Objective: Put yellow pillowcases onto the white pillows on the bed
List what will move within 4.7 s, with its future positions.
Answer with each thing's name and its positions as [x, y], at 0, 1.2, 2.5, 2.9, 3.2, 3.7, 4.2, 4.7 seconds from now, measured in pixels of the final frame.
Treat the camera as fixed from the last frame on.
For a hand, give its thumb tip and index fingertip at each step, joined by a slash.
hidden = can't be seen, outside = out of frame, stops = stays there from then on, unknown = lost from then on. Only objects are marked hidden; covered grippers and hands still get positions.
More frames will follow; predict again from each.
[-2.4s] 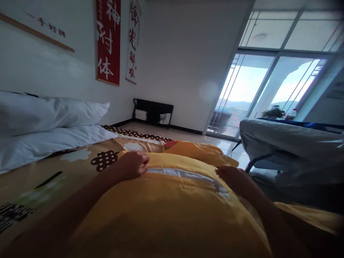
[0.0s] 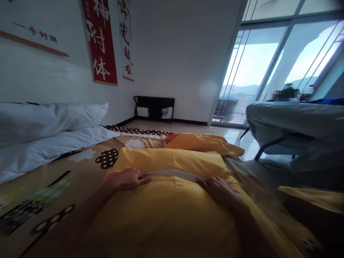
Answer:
pillow in yellow pillowcase: [171, 201] [164, 201] [167, 200] [163, 205] [151, 225] [161, 229] [158, 230] [135, 214]
left hand: [152, 178]/[142, 187] [139, 181]/[135, 188] [119, 171]/[118, 176] [102, 182]/[102, 196] [98, 217]/[106, 211] [102, 230]/[106, 237] [90, 204]/[96, 222] [20, 147]/[41, 155]
right hand: [199, 179]/[205, 189] [175, 184]/[185, 190] [131, 198]/[147, 194] [143, 219]/[153, 211] [131, 235]/[129, 242] unknown

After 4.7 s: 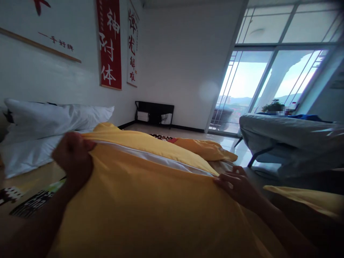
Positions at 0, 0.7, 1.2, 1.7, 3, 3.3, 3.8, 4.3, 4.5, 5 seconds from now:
pillow in yellow pillowcase: [153, 193] [143, 194] [145, 191] [149, 190] [146, 194] stops
left hand: [76, 138]/[85, 145] [157, 185]/[163, 178] [191, 199]/[181, 196] [194, 200]/[202, 202] [205, 199]/[205, 203] [205, 203]/[202, 207] [203, 199]/[202, 202] [203, 199]/[202, 199] stops
right hand: [215, 180]/[221, 186] [185, 194]/[190, 198] [203, 211]/[202, 213] [213, 221]/[201, 202] [210, 197]/[207, 200] [213, 200]/[206, 201] [213, 198]/[206, 199] stops

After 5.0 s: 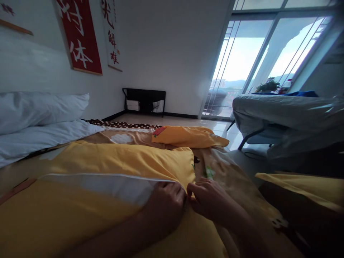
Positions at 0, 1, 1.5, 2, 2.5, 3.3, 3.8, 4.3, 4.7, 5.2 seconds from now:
pillow in yellow pillowcase: [113, 204] [117, 210] [117, 207] [114, 207] [114, 208] [120, 206] [103, 209] [84, 212] [97, 207] [102, 203]
left hand: [183, 199]/[183, 202] [183, 190]/[178, 192] [183, 182]/[179, 188] [161, 177]/[160, 184] [162, 175]/[158, 182] [137, 179]/[129, 185] [106, 176]/[98, 186] [63, 183]/[57, 195] [56, 186]/[61, 196] [44, 184]/[50, 191]
right hand: [196, 196]/[190, 198] [188, 192]/[188, 195] [187, 184]/[189, 190] [186, 187]/[189, 194] [170, 189]/[170, 195] [170, 196]/[172, 204] [166, 202]/[171, 209] [150, 206]/[160, 208] [71, 193]/[66, 194] [71, 205]/[56, 198]

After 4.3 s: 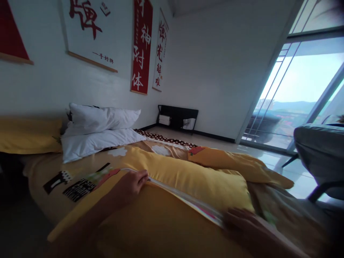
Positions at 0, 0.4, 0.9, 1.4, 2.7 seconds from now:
pillow in yellow pillowcase: [164, 205] [170, 205] [172, 203] [173, 199] [177, 201]
left hand: [148, 176]/[143, 184] [147, 178]/[145, 186] [136, 174]/[136, 180] [126, 171]/[125, 177] [115, 168]/[116, 169]
right hand: [221, 222]/[229, 229] [151, 186]/[148, 186] [150, 196]/[143, 187] [151, 198]/[139, 189] [150, 201]/[139, 190]

